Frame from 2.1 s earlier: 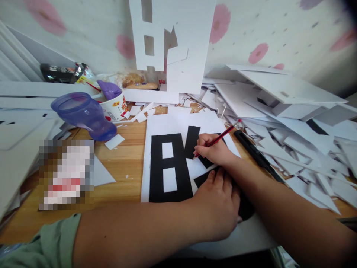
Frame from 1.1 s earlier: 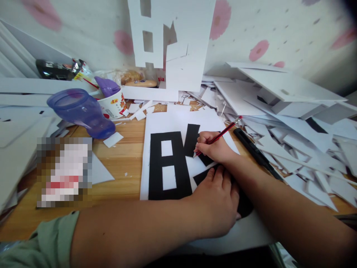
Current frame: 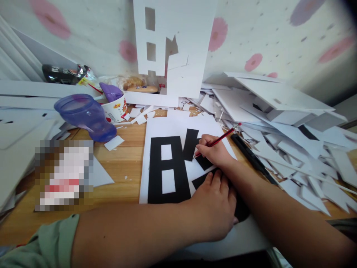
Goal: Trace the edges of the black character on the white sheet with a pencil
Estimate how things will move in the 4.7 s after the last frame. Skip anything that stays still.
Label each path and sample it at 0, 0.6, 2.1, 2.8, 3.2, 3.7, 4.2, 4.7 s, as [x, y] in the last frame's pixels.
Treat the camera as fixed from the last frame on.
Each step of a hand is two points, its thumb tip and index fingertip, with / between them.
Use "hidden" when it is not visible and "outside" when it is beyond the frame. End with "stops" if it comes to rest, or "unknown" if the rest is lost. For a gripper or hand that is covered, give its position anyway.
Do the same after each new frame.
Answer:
red pencil with eraser: [218, 140] [212, 145] [211, 147] [223, 165] [221, 167] [223, 169] [223, 169] [230, 185]
left hand: [241, 218]/[235, 184] [241, 219]/[233, 188] [191, 227]/[190, 190] [195, 262]/[189, 190] [194, 260]/[188, 189] [196, 258]/[189, 189] unknown
right hand: [197, 147]/[206, 150] [189, 150]/[199, 154] [188, 151]/[199, 154] [194, 161]/[204, 169] [193, 162]/[203, 171] [195, 167]/[206, 176] [196, 169]/[208, 177] [198, 177]/[208, 188]

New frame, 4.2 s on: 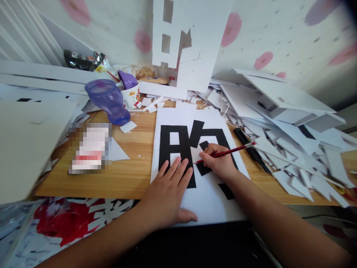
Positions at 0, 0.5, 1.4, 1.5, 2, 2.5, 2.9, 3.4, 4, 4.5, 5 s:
red pencil with eraser: [224, 153] [229, 167] [231, 172] [232, 173] [232, 175] [233, 169] [233, 180] [228, 204] [236, 206] [242, 200] [229, 189]
right hand: [200, 153]/[210, 160] [202, 160]/[209, 169] [203, 169]/[212, 179] [203, 170]/[213, 180] [202, 176]/[218, 186] [204, 170]/[215, 178] [201, 175]/[210, 181] [193, 188]/[202, 201] [202, 185]/[210, 200] [208, 182]/[218, 197] [196, 179]/[207, 191]

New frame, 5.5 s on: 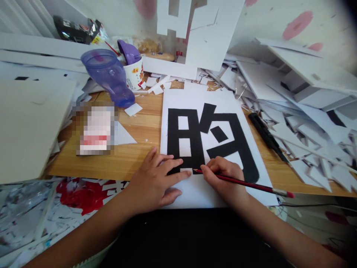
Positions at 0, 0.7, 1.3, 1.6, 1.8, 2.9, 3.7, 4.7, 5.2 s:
red pencil with eraser: [239, 182] [234, 176] [223, 186] [231, 186] [235, 186] [224, 188] [226, 190] [209, 193] [219, 195]
left hand: [179, 190]/[191, 174] [179, 190]/[178, 177] [179, 191]/[179, 177] [180, 191]/[179, 177] [180, 191]/[179, 177] [180, 191]/[177, 179] [170, 199]/[175, 177] [163, 203]/[173, 183] [164, 203]/[174, 183]
right hand: [203, 167]/[212, 179] [198, 165]/[207, 175] [188, 169]/[195, 178] [195, 168]/[202, 180] [199, 167]/[207, 180] [188, 171]/[195, 181] [189, 174]/[198, 187] [172, 180]/[179, 190] [180, 178]/[188, 191]

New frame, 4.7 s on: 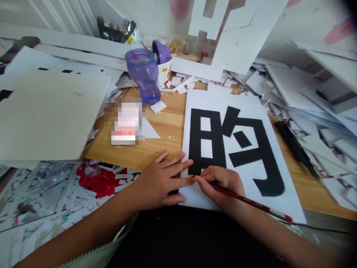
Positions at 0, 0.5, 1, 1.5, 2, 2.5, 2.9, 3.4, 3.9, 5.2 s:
red pencil with eraser: [237, 196] [247, 199] [254, 198] [253, 196] [254, 175] [240, 141] [238, 145] [239, 147] [242, 150] [245, 154]
left hand: [184, 198]/[195, 181] [185, 199]/[195, 180] [184, 198]/[194, 181] [184, 198]/[194, 180] [197, 170]/[201, 154] [196, 172]/[196, 153] [196, 172]/[195, 152] [196, 172]/[197, 147] [197, 172]/[202, 146] [197, 172]/[205, 152]
right hand: [196, 178]/[202, 188] [204, 177]/[212, 191] [212, 175]/[221, 190] [212, 176]/[219, 190] [218, 164]/[226, 175] [212, 133]/[219, 141] [208, 136]/[213, 143] [209, 140]/[217, 147] [209, 145]/[218, 153] [211, 150]/[219, 158]

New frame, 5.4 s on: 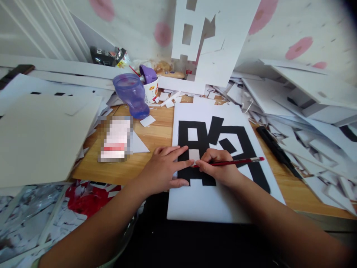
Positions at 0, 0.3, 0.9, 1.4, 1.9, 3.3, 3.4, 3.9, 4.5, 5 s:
red pencil with eraser: [227, 163] [229, 163] [237, 160] [238, 159] [238, 157] [233, 156] [233, 155] [234, 152] [220, 144] [220, 145]
left hand: [187, 184]/[193, 163] [187, 183]/[193, 163] [187, 183]/[193, 164] [194, 185]/[200, 167] [195, 186]/[200, 169] [195, 187]/[200, 170] [195, 186]/[200, 170] [195, 187]/[200, 170] [196, 188]/[200, 170] [195, 187]/[197, 167]
right hand: [197, 162]/[205, 169] [199, 161]/[209, 169] [208, 159]/[217, 167] [209, 158]/[218, 167] [209, 156]/[217, 165] [207, 149]/[213, 156] [206, 148]/[212, 155] [205, 145]/[213, 152] [197, 141]/[204, 149] [196, 143]/[204, 150]

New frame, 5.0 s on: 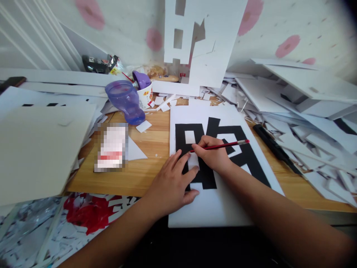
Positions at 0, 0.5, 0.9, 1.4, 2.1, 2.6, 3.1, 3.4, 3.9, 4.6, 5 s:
red pencil with eraser: [218, 147] [222, 145] [228, 143] [227, 141] [211, 126] [210, 128] [210, 127] [207, 122] stops
left hand: [195, 191]/[196, 170] [196, 192]/[192, 167] [196, 191]/[193, 167] [194, 183]/[191, 162] [191, 176]/[190, 150] unknown
right hand: [193, 145]/[202, 152] [198, 144]/[206, 151] [205, 144]/[211, 150] [206, 144]/[214, 149] [193, 133]/[200, 135] [192, 132]/[199, 137] [191, 128]/[198, 133] [189, 127]/[196, 130] [190, 124]/[196, 128] stops

